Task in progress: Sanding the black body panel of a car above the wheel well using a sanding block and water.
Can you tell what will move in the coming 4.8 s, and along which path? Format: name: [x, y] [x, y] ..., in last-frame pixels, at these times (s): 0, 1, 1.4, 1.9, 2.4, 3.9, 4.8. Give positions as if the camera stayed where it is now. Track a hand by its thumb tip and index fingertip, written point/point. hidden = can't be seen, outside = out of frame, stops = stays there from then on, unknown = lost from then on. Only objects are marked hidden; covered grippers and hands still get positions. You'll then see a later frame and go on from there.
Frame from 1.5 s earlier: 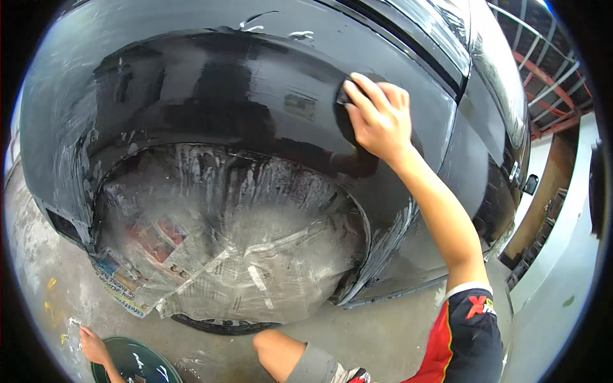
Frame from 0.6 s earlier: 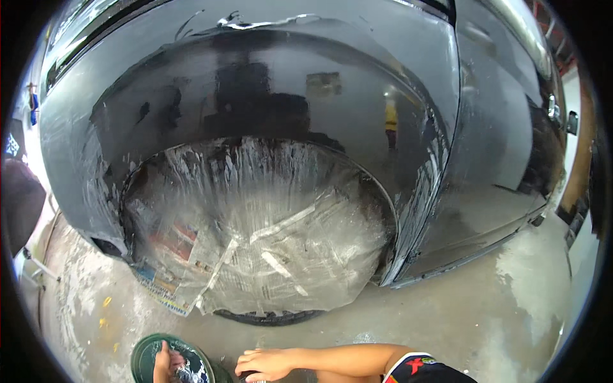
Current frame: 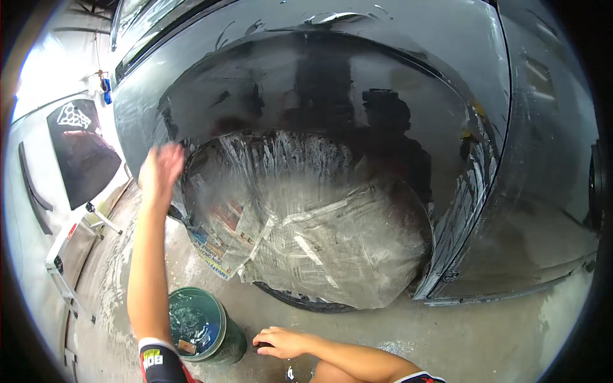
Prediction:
black sanding block: [264, 345] [246, 348] [251, 345] [257, 340] [251, 345] hidden hidden
left hand: [149, 152]/[164, 150] [297, 63]/[255, 46] [446, 274]/[456, 251] [171, 310]/[177, 315] [150, 266]/[151, 271] [331, 299]/[331, 289] [178, 338]/[176, 343]
right hand: [255, 352]/[251, 344] [251, 359]/[246, 350] [238, 368]/[230, 354] [245, 347]/[247, 339] [252, 351]/[252, 343] [242, 326]/[241, 314] [210, 343]/[210, 341]

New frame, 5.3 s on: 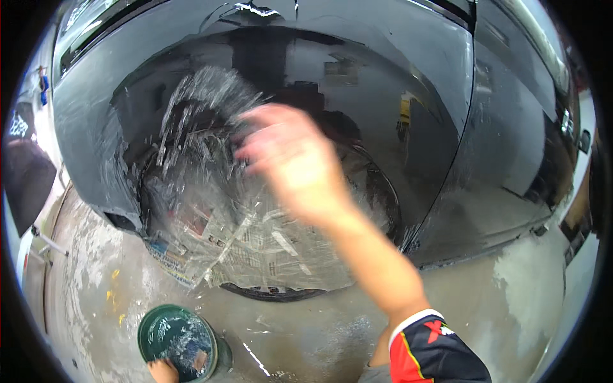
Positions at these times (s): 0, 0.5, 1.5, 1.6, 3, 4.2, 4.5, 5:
black sanding block: hidden [414, 328] [442, 150] [438, 149] [426, 198] [422, 126] [398, 93] [374, 72]
left hand: [164, 357]/[162, 360] [208, 338]/[193, 340] [199, 333]/[198, 343] [200, 332]/[198, 343] [196, 327]/[192, 338] [197, 330]/[196, 343] [201, 328]/[197, 339] [203, 327]/[199, 336]
right hand: [256, 140]/[254, 114] [413, 330]/[410, 327] [434, 150]/[434, 132] [434, 150]/[434, 132] [418, 199]/[431, 189] [425, 141]/[429, 125] [404, 108]/[407, 90] [377, 84]/[383, 66]

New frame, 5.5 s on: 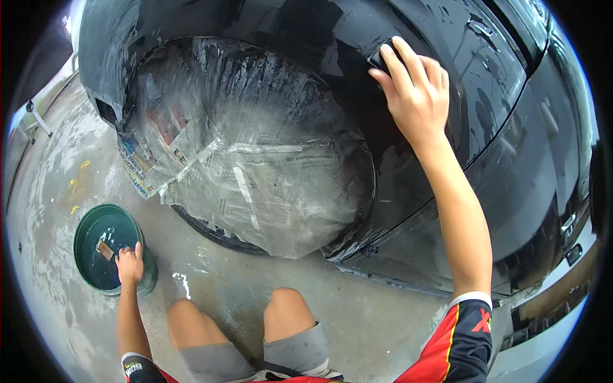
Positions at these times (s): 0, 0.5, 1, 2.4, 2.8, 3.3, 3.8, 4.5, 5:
black sanding block: [381, 59] [347, 55] [335, 49] [354, 39] [390, 99] [400, 160] [418, 183] [414, 88] [412, 74]
left hand: [135, 243]/[132, 256] [133, 245]/[132, 260] [133, 245]/[130, 258] [131, 245]/[125, 257] [126, 241]/[119, 254] [119, 238]/[108, 249] [123, 240]/[117, 256] [129, 243]/[125, 256] [135, 243]/[130, 255]
right hand: [381, 78]/[387, 55] [369, 74]/[355, 46] [356, 70]/[340, 44] [370, 69]/[367, 44] [391, 123]/[399, 101] [387, 173]/[406, 164] [407, 188]/[421, 181] [418, 106]/[423, 84] [413, 88]/[412, 62]

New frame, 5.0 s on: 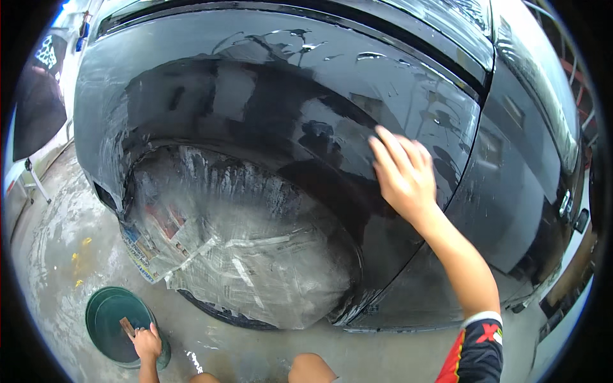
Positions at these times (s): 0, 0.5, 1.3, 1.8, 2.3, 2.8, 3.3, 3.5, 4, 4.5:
black sanding block: [377, 148] [368, 141] [254, 81] [260, 90] [316, 161] [283, 151] [346, 167] [324, 141] [351, 172] [359, 242]
right hand: [381, 160]/[375, 138] [369, 149]/[361, 125] [263, 90]/[254, 70] [268, 101]/[260, 79] [324, 172]/[315, 152] [299, 167]/[284, 147] [348, 172]/[346, 150] [334, 158]/[332, 136] [348, 190]/[359, 173] [351, 251]/[366, 237]

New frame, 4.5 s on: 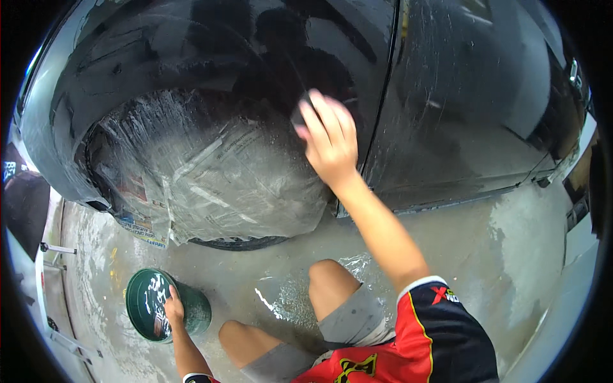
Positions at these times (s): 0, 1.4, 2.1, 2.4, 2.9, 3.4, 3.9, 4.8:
black sanding block: [303, 113] [217, 278] [251, 261] [235, 265] [204, 273] [185, 254] [160, 225] [335, 79]
left hand: [170, 282]/[172, 298] [124, 245]/[124, 251] [363, 146]/[373, 107] [308, 239]/[313, 220] [201, 257]/[199, 248] [168, 290]/[169, 287] [168, 238]/[172, 217] [348, 88]/[352, 79]
right hand: [299, 127]/[306, 104] [209, 276]/[211, 275] [241, 253]/[239, 256] [262, 244]/[268, 241] [211, 271]/[211, 250] [212, 282]/[209, 280] [229, 270]/[226, 269] [226, 223]/[218, 224]

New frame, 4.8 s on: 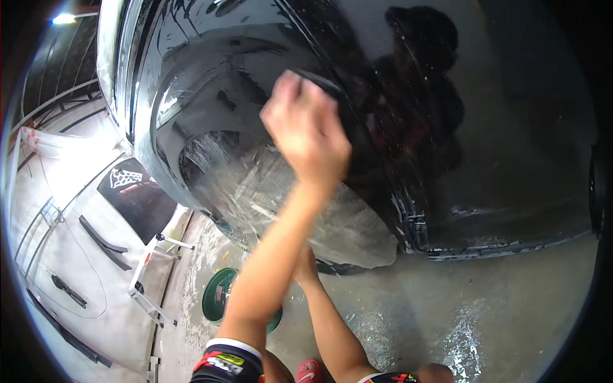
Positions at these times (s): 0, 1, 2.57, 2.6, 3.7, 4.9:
black sanding block: [308, 88] [378, 193] [379, 216] [372, 207] [228, 98] [356, 204]
left hand: [338, 91]/[328, 80] [386, 184]/[389, 175] [385, 211]/[395, 204] [380, 205]/[389, 198] [250, 96]/[241, 91] [375, 211]/[381, 197]
right hand: [296, 237]/[294, 238] [329, 242]/[327, 242] [349, 231]/[348, 231] [345, 232]/[343, 233] [353, 238]/[350, 239] [364, 235]/[366, 235]

